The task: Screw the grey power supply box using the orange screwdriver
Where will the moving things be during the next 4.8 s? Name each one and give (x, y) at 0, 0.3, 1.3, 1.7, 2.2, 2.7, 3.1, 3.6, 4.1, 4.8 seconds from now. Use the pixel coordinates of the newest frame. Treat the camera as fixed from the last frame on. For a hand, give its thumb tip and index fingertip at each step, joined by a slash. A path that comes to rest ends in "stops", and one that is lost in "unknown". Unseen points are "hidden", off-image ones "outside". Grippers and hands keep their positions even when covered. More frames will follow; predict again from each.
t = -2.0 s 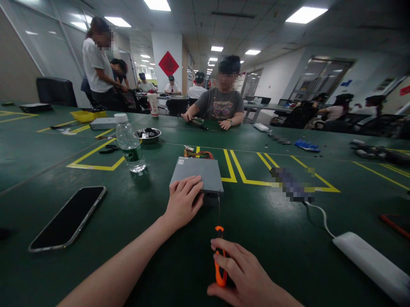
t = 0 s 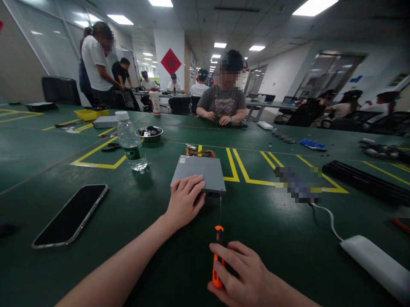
orange and black screwdriver: (219, 240) (219, 240) (222, 240) (220, 242) (211, 240) stops
left hand: (203, 195)/(206, 186) (202, 195)/(205, 186) (202, 194)/(205, 185) (202, 194)/(205, 186) (203, 195)/(206, 185) (202, 195)/(206, 185) (202, 194)/(206, 185) (199, 193)/(205, 185) (195, 193)/(198, 196) (202, 195)/(204, 182)
right hand: (216, 282)/(215, 271) (216, 284)/(213, 266) (222, 287)/(216, 264) (222, 293)/(219, 268) (214, 289)/(209, 263) (208, 295)/(201, 265) (207, 290)/(202, 267) (207, 286)/(205, 271) (207, 288)/(198, 268) (211, 284)/(205, 269)

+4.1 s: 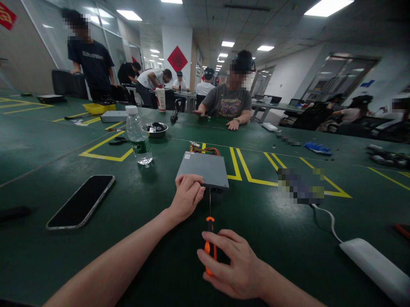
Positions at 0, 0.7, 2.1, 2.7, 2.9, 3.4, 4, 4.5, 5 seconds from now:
orange and black screwdriver: (210, 230) (212, 230) (211, 232) (214, 232) (215, 233) (218, 232) (231, 235) (232, 236) (234, 237)
left hand: (199, 187)/(202, 191) (206, 190)/(208, 178) unknown
right hand: (209, 273)/(201, 255) (213, 271)/(208, 257) (208, 266)/(210, 253) (214, 254)/(217, 244) (217, 248)/(217, 242) (221, 230)/(216, 244) (238, 238)/(225, 248) (239, 238)/(227, 251) (239, 239)/(232, 250)

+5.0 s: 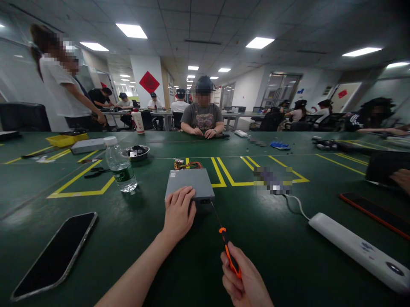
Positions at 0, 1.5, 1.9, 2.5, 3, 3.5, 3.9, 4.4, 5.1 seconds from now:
right hand: (229, 242)/(227, 255) (221, 249)/(219, 239) (228, 246)/(231, 238) (222, 257)/(219, 241) (225, 258)/(222, 239) (223, 259)/(219, 238) (225, 256)/(222, 238) (226, 258)/(223, 238) (228, 256)/(226, 239)

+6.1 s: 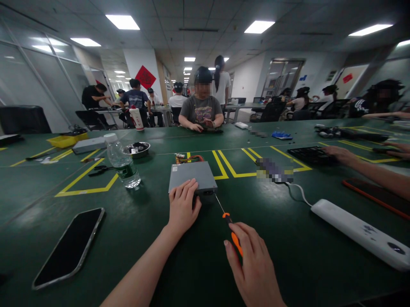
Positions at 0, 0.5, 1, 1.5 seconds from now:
orange and black screwdriver: (230, 223) (226, 226) (217, 228) (218, 224)
right hand: (230, 243)/(230, 226) (228, 242)/(226, 227) (224, 244)/(218, 230) (224, 239)/(218, 225)

